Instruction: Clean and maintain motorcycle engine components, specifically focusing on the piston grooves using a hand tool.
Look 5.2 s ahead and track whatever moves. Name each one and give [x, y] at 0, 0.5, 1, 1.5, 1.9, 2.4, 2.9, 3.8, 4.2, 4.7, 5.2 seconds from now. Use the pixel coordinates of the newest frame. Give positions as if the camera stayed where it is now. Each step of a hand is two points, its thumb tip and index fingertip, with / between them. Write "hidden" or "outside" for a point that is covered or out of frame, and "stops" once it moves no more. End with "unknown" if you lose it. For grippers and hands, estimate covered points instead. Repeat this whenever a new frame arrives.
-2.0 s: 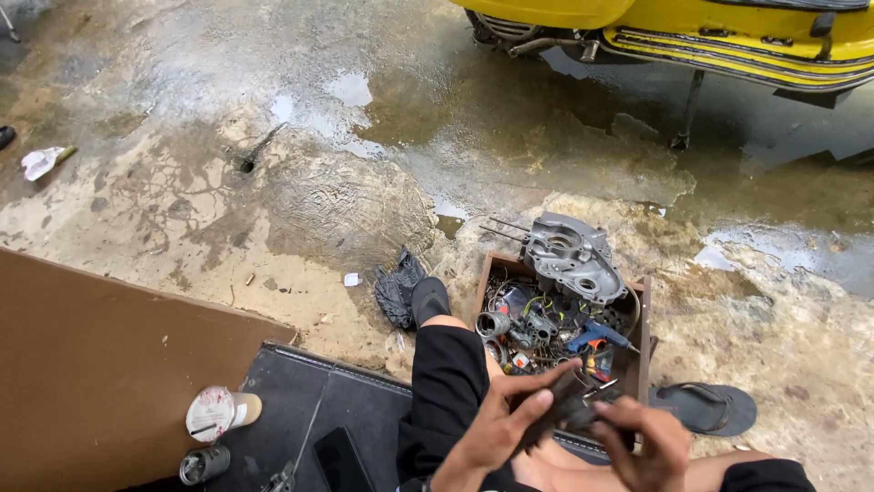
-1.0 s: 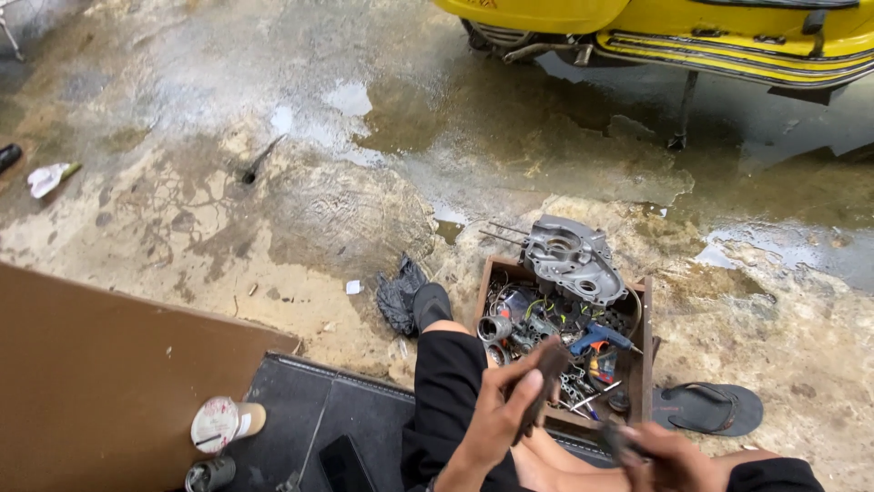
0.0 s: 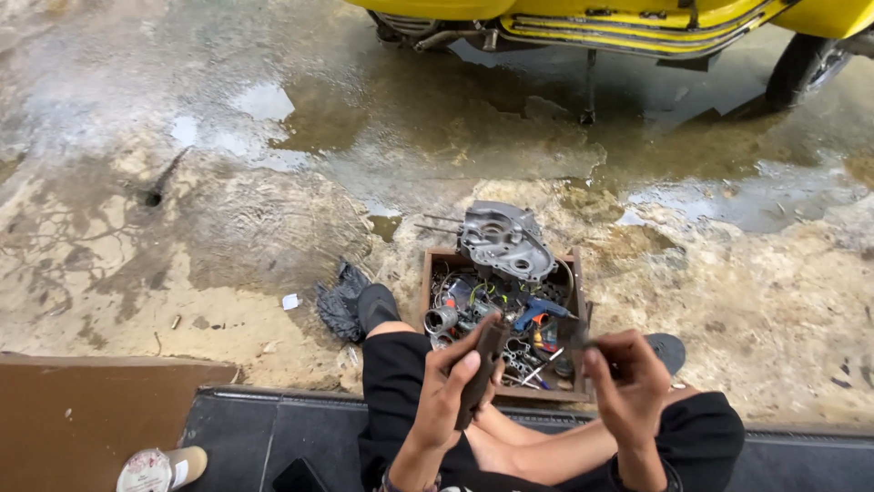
rusty metal tube socket with holes: [481, 372] [511, 376] [535, 410] [525, 362] [509, 375] [523, 384] [521, 375] [519, 377] [514, 387] [509, 369] [507, 374]
dark piece of sandpaper: [576, 342] [557, 372] [594, 330] [572, 408] [575, 371] [585, 388] [581, 375] [581, 380] [588, 363] [578, 408] [553, 386]
left hand: [481, 357]/[499, 320] [511, 363]/[530, 325] [537, 406]/[554, 376] [541, 373]/[540, 334] [528, 379]/[526, 345] [529, 391]/[533, 364] [525, 385]/[532, 356] [528, 390]/[535, 357] [522, 397]/[526, 362] [515, 375]/[525, 349] [510, 365]/[523, 356]
right hand: [584, 353]/[590, 351] [576, 369]/[583, 362] [601, 352]/[610, 350] [592, 409]/[594, 385] [583, 375]/[587, 362] [582, 390]/[597, 377] [589, 382]/[593, 388] [583, 383]/[600, 379] [585, 381]/[602, 379] [588, 401]/[580, 397] [549, 393]/[574, 395]

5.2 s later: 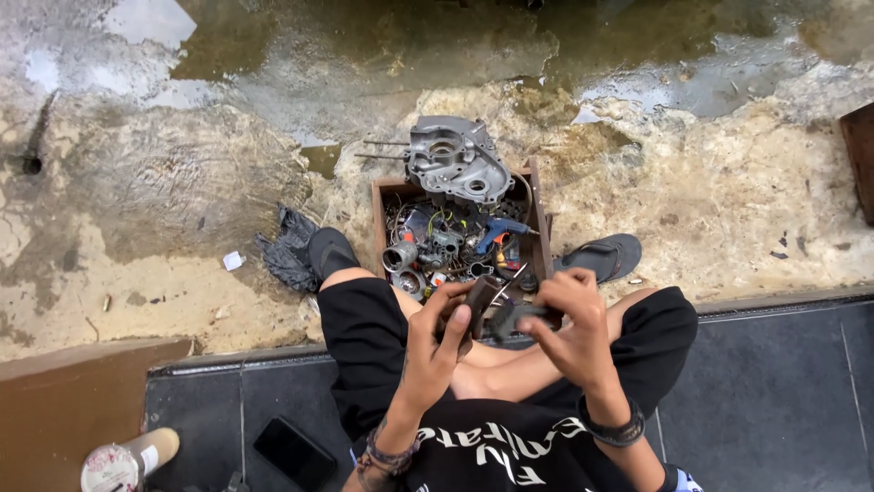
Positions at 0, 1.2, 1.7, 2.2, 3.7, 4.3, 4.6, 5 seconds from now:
rusty metal tube socket with holes: [467, 314] [404, 294] [435, 282] [439, 278] [475, 303] [498, 331] [505, 335] [502, 357]
dark piece of sandpaper: [516, 318] [529, 253] hidden hidden hidden hidden hidden hidden
long silver metal rod tool: [508, 283] [508, 283] [503, 293] [523, 272] [634, 366] [641, 379] [626, 393] [640, 408]
left hand: [469, 306]/[483, 291] [390, 275]/[418, 255] [424, 260]/[439, 269] [431, 257]/[443, 266] [512, 318]/[488, 280] [499, 320]/[497, 292] [503, 330]/[496, 275] [509, 358]/[506, 300]
right hand: [512, 328]/[538, 322] [526, 238]/[528, 246] [498, 303]/[495, 298] [497, 294]/[503, 290] [550, 352]/[576, 358] [558, 351]/[555, 335] [543, 362]/[541, 352] [554, 366]/[550, 355]

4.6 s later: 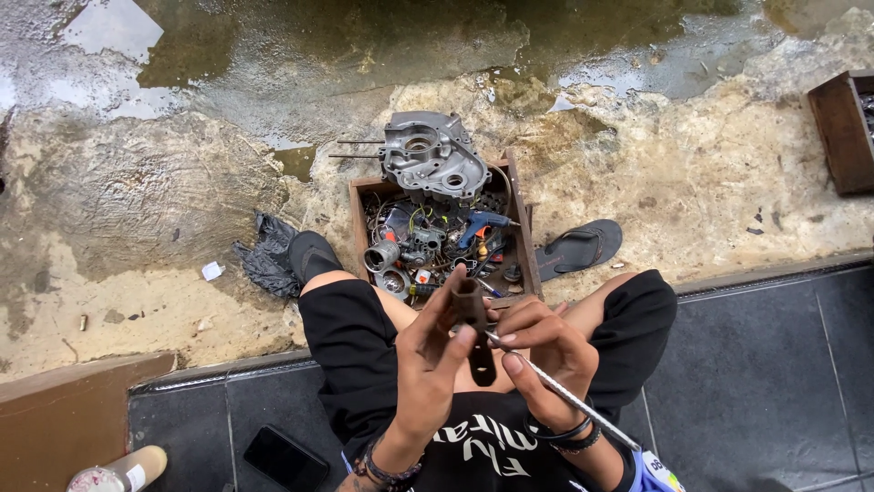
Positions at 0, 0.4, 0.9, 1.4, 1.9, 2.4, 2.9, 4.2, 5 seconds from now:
rusty metal tube socket with holes: [474, 332] [471, 355] [474, 359] [474, 359] [473, 357] [474, 357] [477, 358] [477, 347] [483, 353]
left hand: [470, 327]/[462, 272] [476, 356]/[473, 297] [482, 360]/[474, 299] [483, 357]/[478, 306] [481, 355]/[482, 321] [481, 354]/[474, 304] [482, 351]/[475, 301] [482, 342]/[478, 295] [491, 349]/[482, 301]
right hand: [510, 358]/[508, 347] [519, 361]/[517, 349] [517, 357]/[519, 352] [515, 356]/[522, 358] [514, 351]/[521, 354] [513, 351]/[522, 357] [513, 347]/[527, 358] [513, 337]/[524, 347] [524, 338]/[531, 346]

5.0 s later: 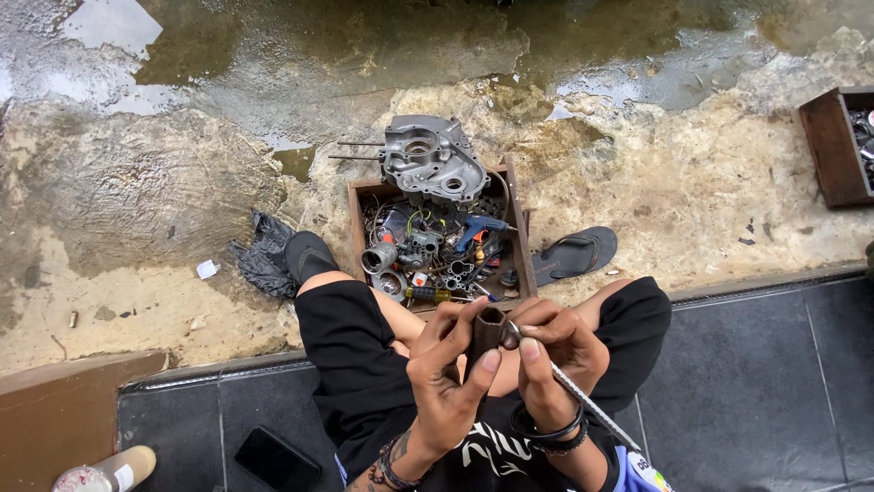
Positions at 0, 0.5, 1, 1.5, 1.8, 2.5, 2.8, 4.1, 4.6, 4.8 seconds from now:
left hand: [492, 348]/[484, 301] [490, 354]/[485, 310] [491, 365]/[487, 317] [494, 371]/[490, 323] [492, 368]/[487, 320] [494, 360]/[488, 311] stops
right hand: [526, 338]/[532, 346] [523, 351]/[530, 356] [529, 355]/[537, 363] [533, 365]/[536, 365] [527, 366]/[532, 369] [529, 356]/[538, 362] [527, 354]/[536, 361] [523, 340]/[529, 351] [522, 352]/[535, 360] [524, 350]/[532, 359]

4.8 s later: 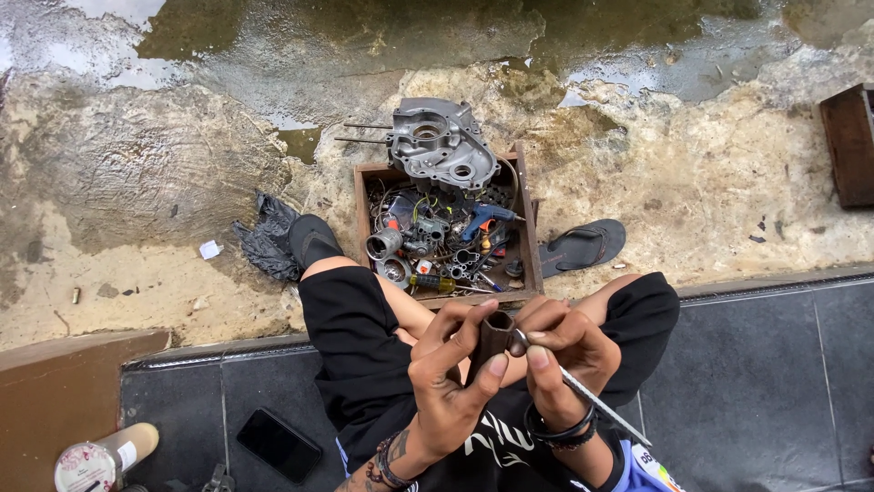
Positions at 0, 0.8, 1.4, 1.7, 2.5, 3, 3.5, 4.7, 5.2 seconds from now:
rusty metal tube socket with holes: [492, 350] [456, 328] [494, 329] [516, 353] [509, 362] [510, 359] [508, 354] [510, 378] [512, 381]
long silver metal rod tool: [583, 388] [580, 406] [569, 315] [596, 299] [596, 416] [602, 411] [602, 405] [625, 398] [621, 379]
left hand: [502, 354]/[494, 307] [445, 286]/[465, 250] [496, 344]/[447, 333] [496, 331]/[524, 334] [515, 368]/[525, 306] [517, 369]/[520, 300] [514, 363]/[521, 297] [505, 378]/[539, 310] [506, 382]/[545, 321]
right hand: [535, 348]/[543, 356] [531, 371]/[529, 368] [567, 261]/[545, 262] [564, 254]/[516, 267] [545, 373]/[559, 362] [554, 362]/[564, 370] [554, 354]/[566, 369] [572, 382]/[579, 376] [578, 378]/[586, 366]

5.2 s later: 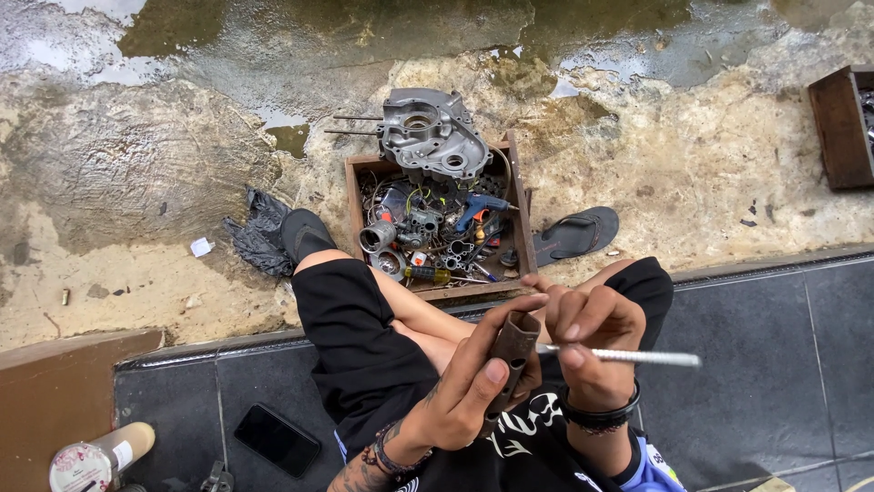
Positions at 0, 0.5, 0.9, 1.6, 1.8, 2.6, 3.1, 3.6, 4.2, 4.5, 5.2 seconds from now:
rusty metal tube socket with holes: [509, 361] [511, 361] [501, 354] [521, 348] [554, 354] [561, 368] [615, 352] [632, 336] [592, 313] [597, 324] [578, 323]
long silver metal rod tool: [619, 355] [621, 373] [626, 359] [606, 411] [639, 426] [681, 474] [734, 457] [753, 433] [732, 393] [735, 406] [696, 403]
left hand: [503, 361]/[541, 302] [505, 362]/[541, 303] [497, 349]/[532, 290] [522, 356]/[542, 291] [555, 363]/[576, 301] [569, 368]/[581, 314] [623, 356]/[622, 283] [649, 341]/[637, 275] [606, 317]/[605, 262] [615, 325]/[608, 278] [595, 320]/[595, 287]
right hand: [575, 356]/[583, 345] [562, 362]/[575, 351] [597, 334]/[588, 326] [559, 365]/[569, 357] [594, 375]/[602, 368] [645, 401]/[639, 399] [696, 382]/[688, 385] [716, 361]/[712, 370] [680, 328]/[675, 337] [682, 331]/[681, 349] [656, 335]/[658, 335]

